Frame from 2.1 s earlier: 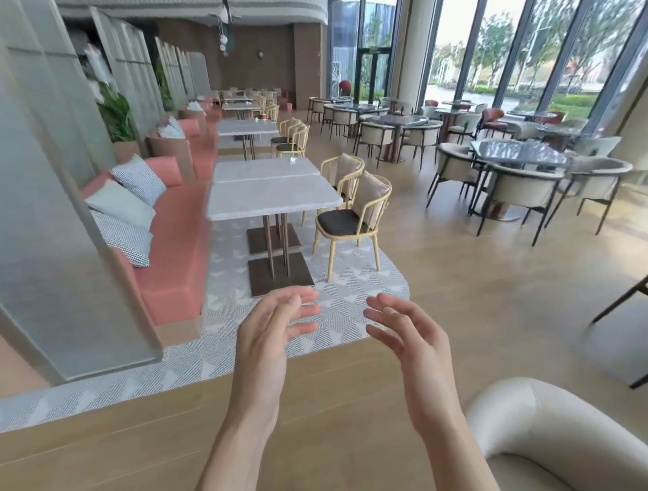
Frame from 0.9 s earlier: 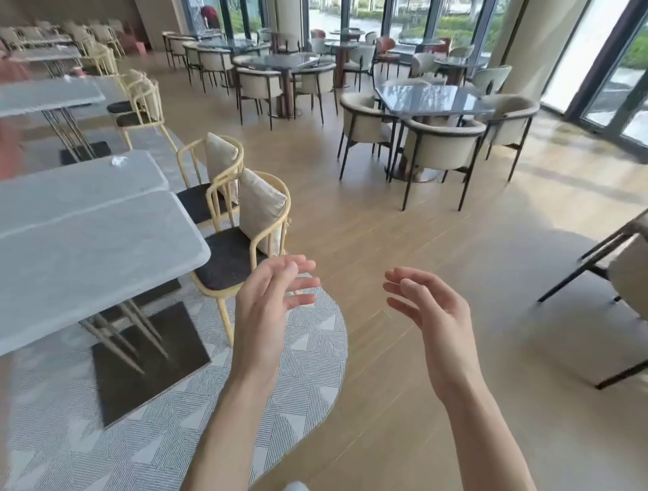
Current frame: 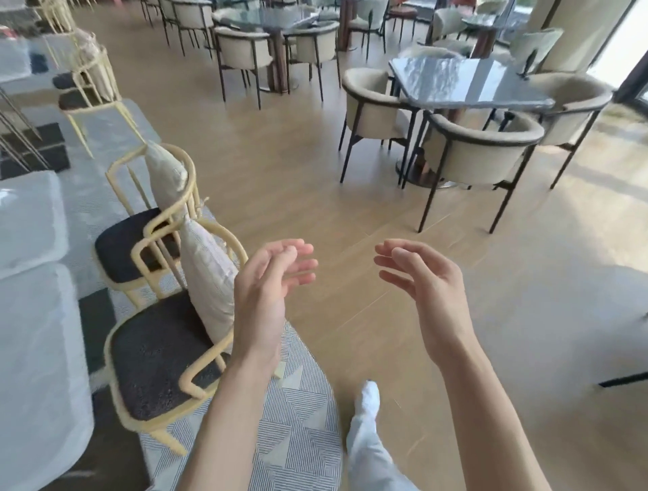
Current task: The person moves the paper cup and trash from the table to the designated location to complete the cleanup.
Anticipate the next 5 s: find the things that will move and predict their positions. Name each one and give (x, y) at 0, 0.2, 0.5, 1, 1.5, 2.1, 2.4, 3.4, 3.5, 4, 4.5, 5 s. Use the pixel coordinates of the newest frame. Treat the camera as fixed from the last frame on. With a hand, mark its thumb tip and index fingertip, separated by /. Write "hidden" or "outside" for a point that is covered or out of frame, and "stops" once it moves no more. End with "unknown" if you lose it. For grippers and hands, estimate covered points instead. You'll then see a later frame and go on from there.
left hand: (287, 253)/(303, 250) (272, 173)/(283, 170) (234, 84)/(241, 87) (197, 47)/(201, 49) (140, 28)/(142, 32) (109, 12)/(109, 13) outside outside outside outside outside outside
right hand: (395, 254)/(382, 249) (355, 169)/(344, 170) (300, 84)/(290, 90) (239, 53)/(234, 57) (177, 32)/(172, 34) (122, 17)/(118, 18) (110, 1)/(105, 0) outside outside outside outside outside

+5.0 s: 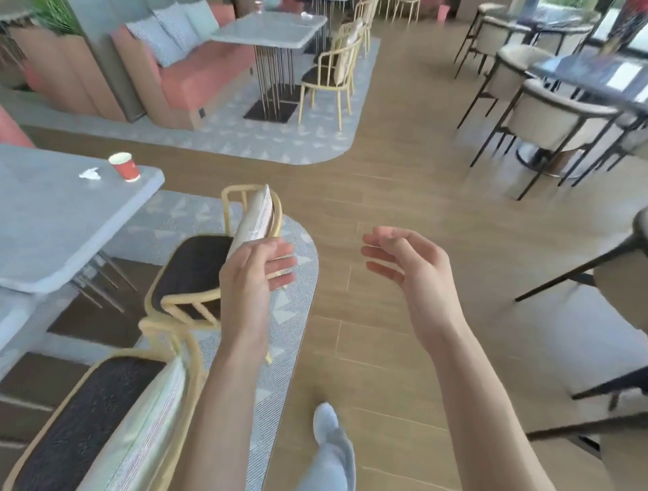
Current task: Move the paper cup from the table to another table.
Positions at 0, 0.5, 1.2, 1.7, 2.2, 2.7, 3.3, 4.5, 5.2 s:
red paper cup: (125, 167) (125, 167) (125, 167) (125, 167) (125, 167) (124, 167) (133, 139) (350, 132) (411, 276)
left hand: (271, 247)/(285, 245) (297, 112)/(303, 113) (230, 63)/(233, 63) (164, 74)/(166, 72) (124, 132)/(121, 130) (120, 160)/(120, 167) (137, 129)/(132, 126) (394, 101)/(384, 117) (509, 241)/(482, 263)
right hand: (382, 241)/(371, 239) (357, 112)/(352, 116) (283, 45)/(277, 50) (192, 53)/(189, 55) (133, 117)/(119, 116) (136, 160)/(110, 165) (149, 132)/(120, 138) (358, 118)/(349, 131) (424, 251)/(411, 284)

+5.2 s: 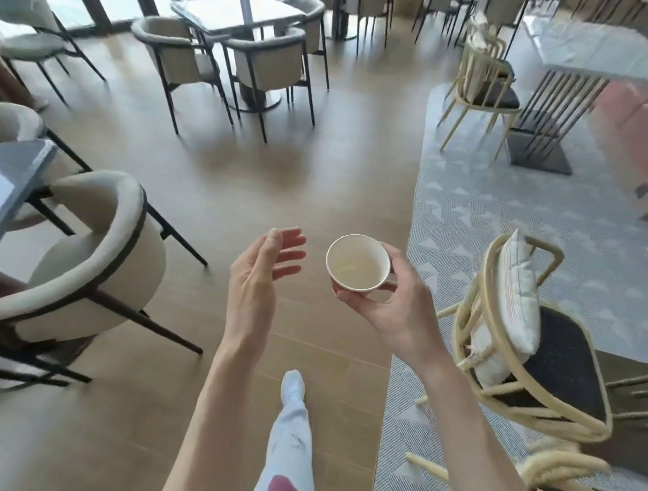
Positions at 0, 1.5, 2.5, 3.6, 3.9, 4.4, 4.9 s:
red paper cup: (357, 266) (421, 23) outside outside outside outside outside
left hand: (272, 233)/(302, 234) outside/(396, 4) outside outside outside outside outside
right hand: (335, 292)/(368, 243) (411, 25)/(426, 18) outside outside outside outside outside

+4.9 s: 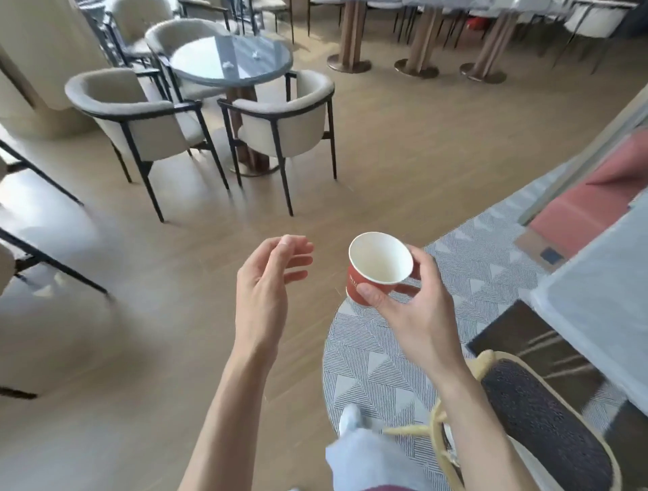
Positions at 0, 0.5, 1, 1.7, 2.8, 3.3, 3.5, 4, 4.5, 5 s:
red paper cup: (378, 267) (384, 83) (379, 50) (389, 8) outside outside outside outside outside outside
left hand: (287, 242)/(308, 249) (337, 60)/(346, 74) (349, 24)/(357, 35) outside outside outside outside outside outside outside
right hand: (361, 289)/(396, 246) (372, 92)/(395, 74) (370, 56)/(386, 44) (383, 12)/(395, 5) outside outside outside outside outside outside

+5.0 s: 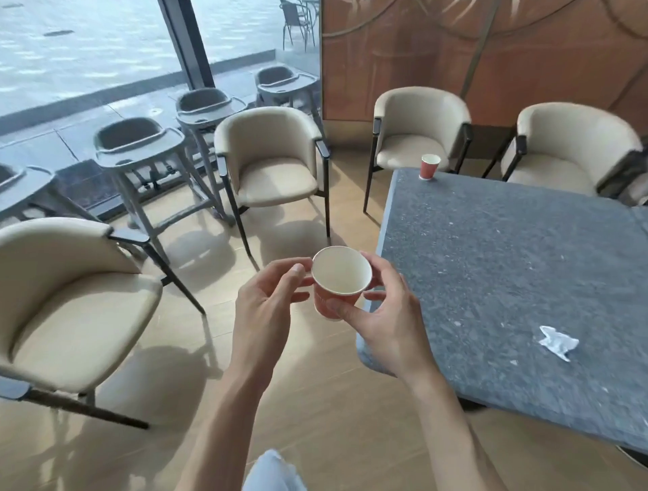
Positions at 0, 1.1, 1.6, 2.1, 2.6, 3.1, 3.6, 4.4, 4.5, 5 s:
red paper cup: (340, 280) (384, 108) (428, 115) (437, 141) (429, 157) (428, 157) (428, 157) hidden hidden hidden
left hand: (294, 268)/(314, 266) (375, 101)/(378, 99) (419, 120)/(424, 114) (427, 132)/(433, 132) (426, 145)/(428, 149) (434, 134)/(438, 138) (461, 132)/(465, 136) (381, 243)/(368, 253) (388, 272)/(372, 284) outside
right hand: (329, 305)/(357, 252) (372, 115)/(394, 103) (415, 124)/(436, 107) (425, 142)/(447, 144) (417, 159)/(442, 159) (432, 152)/(455, 156) (446, 154)/(469, 157) (334, 264)/(344, 272) (336, 295)/(345, 305) outside

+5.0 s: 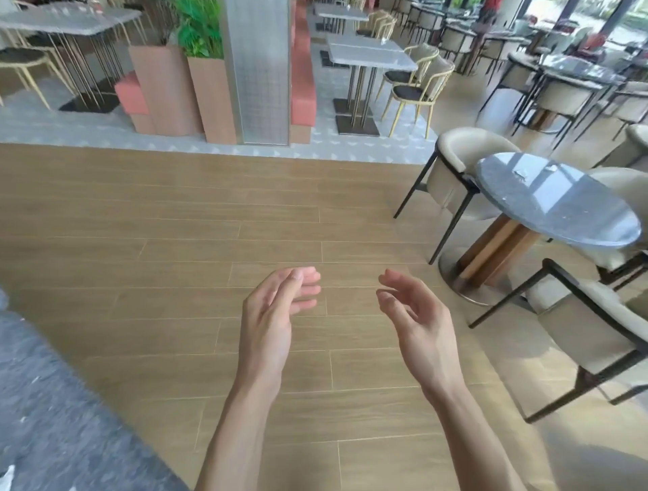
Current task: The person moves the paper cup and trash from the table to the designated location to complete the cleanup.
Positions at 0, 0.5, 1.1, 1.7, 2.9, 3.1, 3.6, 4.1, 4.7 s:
left hand: (297, 274)/(315, 273) (349, 172)/(360, 172) (366, 94)/(370, 98) (376, 51)/(380, 52) (419, 21)/(423, 23) (432, 21)/(436, 24) (467, 24)/(469, 26) (482, 28)/(485, 29) (501, 21)/(504, 21)
right hand: (384, 294)/(380, 277) (403, 177)/(399, 173) (395, 113)/(393, 112) (401, 60)/(399, 62) (434, 31)/(434, 32) (445, 29)/(444, 31) (478, 31)/(477, 32) (492, 35)/(490, 37) (511, 28)/(509, 27)

